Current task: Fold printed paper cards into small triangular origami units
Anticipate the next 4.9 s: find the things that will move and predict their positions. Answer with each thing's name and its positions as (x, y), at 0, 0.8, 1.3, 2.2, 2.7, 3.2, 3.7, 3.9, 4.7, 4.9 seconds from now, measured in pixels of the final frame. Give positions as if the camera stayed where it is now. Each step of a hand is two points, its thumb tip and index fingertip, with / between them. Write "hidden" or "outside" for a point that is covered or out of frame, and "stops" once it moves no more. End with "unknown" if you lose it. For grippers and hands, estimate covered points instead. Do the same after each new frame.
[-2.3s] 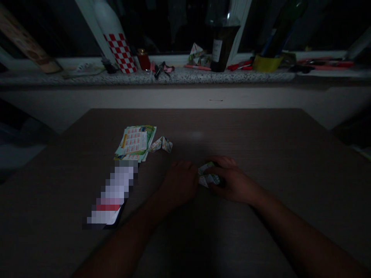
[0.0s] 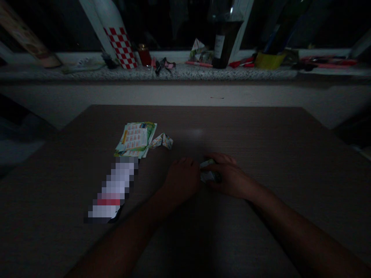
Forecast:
green and white printed paper card: (208, 171) (206, 172) (203, 171) (204, 161) (203, 160) (204, 163) (207, 164) (207, 165) (209, 169) (209, 169)
left hand: (199, 171)/(197, 171) (199, 176)/(191, 173) (187, 172)/(184, 171) (198, 173)/(198, 173) (198, 170)/(201, 169) (196, 167)/(199, 159) (204, 171)/(205, 172) (205, 173)/(205, 173) (207, 174)/(206, 176) (202, 173)/(202, 174)
right hand: (210, 183)/(200, 171) (209, 182)/(200, 170) (210, 183)/(200, 171) (212, 174)/(209, 173) (213, 170)/(208, 167) (216, 169)/(214, 168) (212, 174)/(209, 173) (211, 176)/(208, 175) (211, 179)/(212, 180) (214, 178)/(214, 180)

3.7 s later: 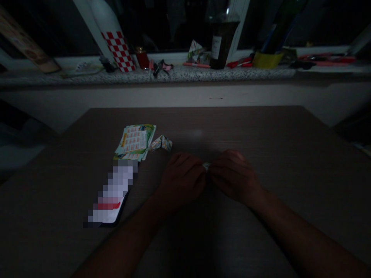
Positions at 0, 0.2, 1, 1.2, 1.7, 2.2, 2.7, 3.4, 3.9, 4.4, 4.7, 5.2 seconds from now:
green and white printed paper card: (206, 166) (207, 167) (209, 171) (209, 171) (210, 167) (211, 173) (209, 172) (206, 177) (210, 172) (214, 172) stops
left hand: (204, 173)/(204, 174) (205, 175)/(204, 175) (206, 176)/(206, 177) (202, 175)/(202, 176) (189, 166)/(189, 167) (207, 179)/(209, 172) (205, 175)/(206, 175) (200, 172)/(200, 165) (210, 178)/(210, 173) (199, 169)/(206, 169) (204, 175)/(210, 175) (206, 174)/(213, 172)
right hand: (212, 176)/(208, 174) (211, 178)/(208, 176) (211, 181)/(212, 182) (214, 180)/(213, 182) (224, 174)/(224, 177) (218, 179)/(215, 178) (215, 177)/(214, 176) (223, 171)/(215, 169) (214, 177)/(213, 179) (214, 172)/(215, 178) (214, 171)/(217, 180) (214, 171)/(218, 184)

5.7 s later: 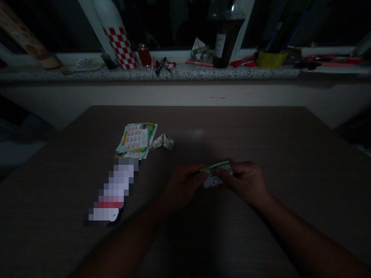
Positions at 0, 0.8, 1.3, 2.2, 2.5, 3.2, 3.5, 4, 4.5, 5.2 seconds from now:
green and white printed paper card: (215, 174) (214, 176) (213, 171) (216, 168) (214, 168) (214, 170) (215, 171) (205, 171) (207, 172) (211, 175)
left hand: (208, 175)/(217, 173) (208, 177)/(213, 180) (207, 171)/(208, 177) (209, 170)/(211, 174) (206, 169)/(208, 174) (207, 170)/(207, 173) (208, 171)/(209, 174) (199, 168)/(196, 172) (203, 170)/(200, 177) (208, 179)/(208, 180)
right hand: (215, 171)/(221, 185) (214, 173)/(219, 186) (215, 176)/(219, 171) (210, 180)/(223, 196) (211, 177)/(219, 196) (220, 169)/(226, 195) (223, 166)/(228, 193) (222, 176)/(217, 170) (224, 175)/(220, 172) (215, 181)/(213, 180)

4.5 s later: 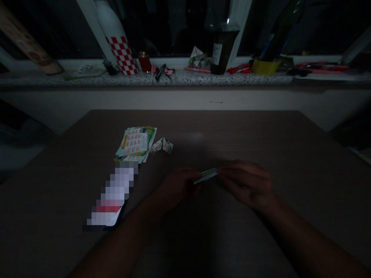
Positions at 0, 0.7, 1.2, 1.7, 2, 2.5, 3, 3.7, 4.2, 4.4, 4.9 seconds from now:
green and white printed paper card: (206, 175) (210, 178) (207, 172) (206, 167) (206, 168) (206, 170) (207, 171) (212, 176) (208, 167) (207, 166) (207, 164)
left hand: (202, 173)/(200, 180) (207, 182)/(207, 183) (197, 171)/(197, 174) (184, 164)/(184, 168) (207, 180)/(210, 178) (210, 183)/(212, 185) (202, 171)/(199, 172) (208, 179)/(207, 184) (204, 170)/(199, 170) (203, 170)/(195, 163) (197, 175)/(205, 168)
right hand: (222, 178)/(218, 175) (214, 184)/(212, 182) (218, 181)/(215, 181) (221, 178)/(219, 177) (217, 181)/(214, 180) (216, 182)/(216, 181) (225, 168)/(224, 165) (218, 174)/(218, 174) (221, 170)/(218, 159) (219, 168)/(219, 154) (220, 166)/(215, 165)

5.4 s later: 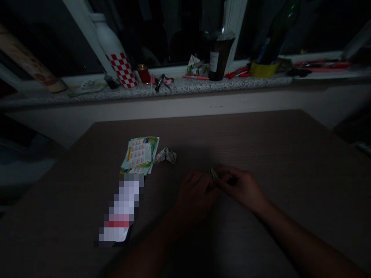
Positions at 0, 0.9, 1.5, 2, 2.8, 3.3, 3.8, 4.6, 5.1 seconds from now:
green and white printed paper card: (213, 175) (212, 184) (211, 184) (212, 184) (212, 185) (210, 184) (210, 184) (209, 184) (207, 184)
left hand: (215, 189)/(216, 191) (207, 197)/(212, 196) (204, 187)/(202, 188) (204, 185)/(202, 187) (205, 184)/(202, 186) (205, 185)/(203, 186) (205, 185)/(203, 186) (210, 190)/(203, 186) (193, 188)/(191, 189)
right hand: (215, 180)/(214, 172) (218, 185)/(213, 181) (217, 191)/(211, 181) (216, 191)/(211, 182) (218, 196)/(208, 184) (213, 188)/(209, 187) (215, 194)/(208, 186) stops

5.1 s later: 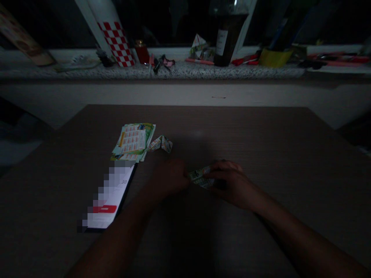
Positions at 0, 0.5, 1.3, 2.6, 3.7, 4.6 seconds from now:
green and white printed paper card: (202, 177) (203, 176) (208, 181) (207, 164) (207, 181) hidden
left hand: (187, 179)/(185, 181) (192, 180)/(195, 180) (203, 186)/(205, 179) (194, 162)/(200, 165) (205, 180)/(201, 178) (204, 175)/(202, 176)
right hand: (211, 188)/(202, 177) (214, 189)/(202, 180) (215, 179)/(207, 174) (218, 171)/(216, 175) (217, 178)/(214, 181) (215, 181)/(211, 180)

